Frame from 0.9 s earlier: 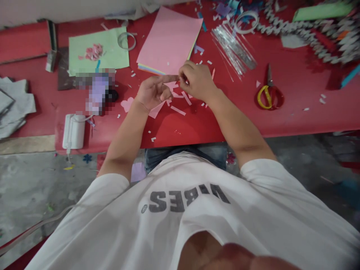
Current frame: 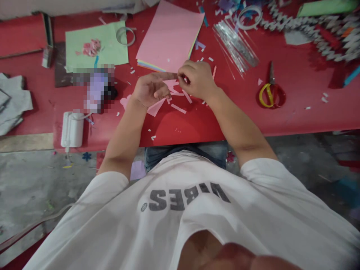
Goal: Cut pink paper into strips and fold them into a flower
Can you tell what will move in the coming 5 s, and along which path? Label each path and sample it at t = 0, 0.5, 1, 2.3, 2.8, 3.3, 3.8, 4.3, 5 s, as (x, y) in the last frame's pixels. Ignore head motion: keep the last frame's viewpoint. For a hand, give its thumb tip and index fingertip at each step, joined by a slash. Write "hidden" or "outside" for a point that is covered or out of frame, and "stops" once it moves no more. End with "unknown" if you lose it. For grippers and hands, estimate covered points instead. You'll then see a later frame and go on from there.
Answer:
pink paper strip: hidden hidden hidden (162, 84) (160, 72) (162, 75) (164, 77) (165, 77) (166, 80)
pink paper strip: hidden hidden hidden (170, 79) (167, 57) (170, 62) (173, 63) (174, 63) (175, 68)
left hand: (161, 77)/(175, 80) (166, 83)/(164, 76) (171, 90)/(165, 87) (168, 81)/(173, 72) (175, 69)/(177, 81) (173, 71)/(173, 76) (175, 76)/(175, 81) stops
right hand: (175, 79)/(177, 79) (181, 68)/(181, 72) (177, 71)/(180, 75) (196, 45)/(175, 64) (203, 30)/(179, 55) (172, 67)/(176, 71) (171, 71)/(176, 77) (175, 73)/(177, 78) (178, 75)/(180, 79)

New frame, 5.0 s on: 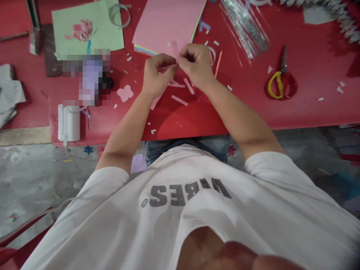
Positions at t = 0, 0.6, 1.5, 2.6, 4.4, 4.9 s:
pink paper strip: (166, 67) (166, 58) hidden hidden (162, 52) (163, 52)
pink paper strip: (175, 52) (171, 72) (170, 71) (172, 72) (172, 62) (172, 61)
pink paper strip: (189, 86) (189, 86) (189, 86) (185, 82) (177, 70) (176, 69)
left hand: (176, 65)/(176, 65) (174, 60)/(165, 66) (164, 55)/(166, 59) (165, 50)/(161, 57) (159, 51)/(160, 50) (159, 49)/(163, 48)
right hand: (179, 61)/(181, 67) (175, 64)/(174, 68) (181, 64)/(180, 67) (183, 89)/(183, 85) (181, 79)/(182, 72) (180, 72)/(183, 75)

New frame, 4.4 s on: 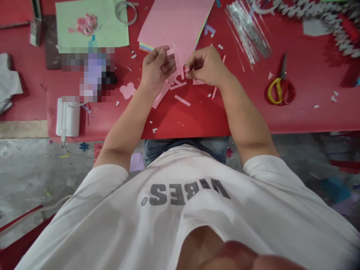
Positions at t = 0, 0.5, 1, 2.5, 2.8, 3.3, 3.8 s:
pink paper strip: (177, 62) (177, 61) hidden (176, 60) (176, 59) (176, 62) (178, 70)
pink paper strip: (182, 70) (181, 70) (180, 58) (181, 63) (180, 62) (180, 63) (183, 69)
right hand: (185, 80)/(188, 73) (185, 72)/(188, 76) (171, 73)/(183, 80) (167, 78)/(182, 81) (168, 76)/(185, 81) (171, 75)/(184, 80) (184, 57)/(187, 64)

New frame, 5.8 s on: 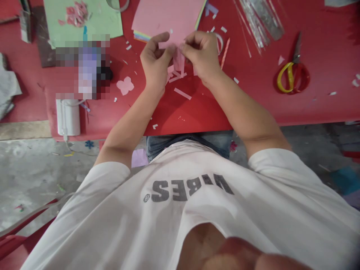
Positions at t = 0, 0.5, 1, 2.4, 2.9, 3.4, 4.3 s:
white tape roll: (214, 44) (214, 44) (214, 44) (214, 44) (214, 44) (214, 44) (200, 13)
pink paper strip: (167, 45) (166, 47) (168, 42) (177, 59) (179, 65) (189, 69) (189, 69)
pink paper strip: (175, 59) (174, 62) (176, 58) (181, 74) (181, 78) (184, 81) (184, 81)
pink paper strip: (182, 61) (180, 63) (182, 61) (186, 71) (186, 76) (189, 79) (189, 79)

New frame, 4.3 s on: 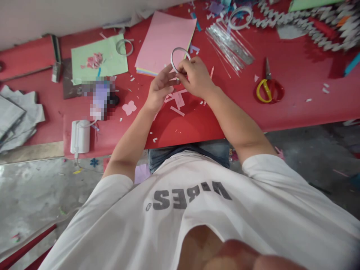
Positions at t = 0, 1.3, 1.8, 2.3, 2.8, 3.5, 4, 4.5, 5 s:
white tape roll: (181, 60) (185, 58) (175, 68) (194, 52) (198, 66) stops
left hand: (174, 87)/(177, 66) (177, 85)/(176, 74) (172, 77)/(170, 81) (135, 63)/(152, 72) (154, 69)/(172, 72) (155, 77)/(175, 80) (165, 67)/(176, 79) (148, 64)/(177, 75) (135, 65)/(173, 70)
right hand: (173, 73)/(177, 75) (173, 73)/(178, 75) (172, 79)/(172, 81) (183, 62)/(190, 70) (171, 70)/(174, 69) (173, 82)/(174, 81) (172, 80)/(175, 83) (174, 75)/(178, 78) (190, 61)/(190, 53)

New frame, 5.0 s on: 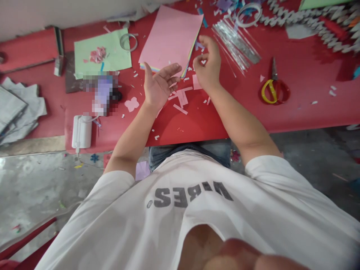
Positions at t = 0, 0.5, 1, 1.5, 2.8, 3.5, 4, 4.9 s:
right hand: (195, 58)/(196, 49) (178, 65)/(183, 70) (179, 66)/(187, 72) (172, 71)/(177, 72) (174, 74)/(182, 74) (177, 66)/(179, 70) (176, 71)/(179, 72) (183, 62)/(187, 66)

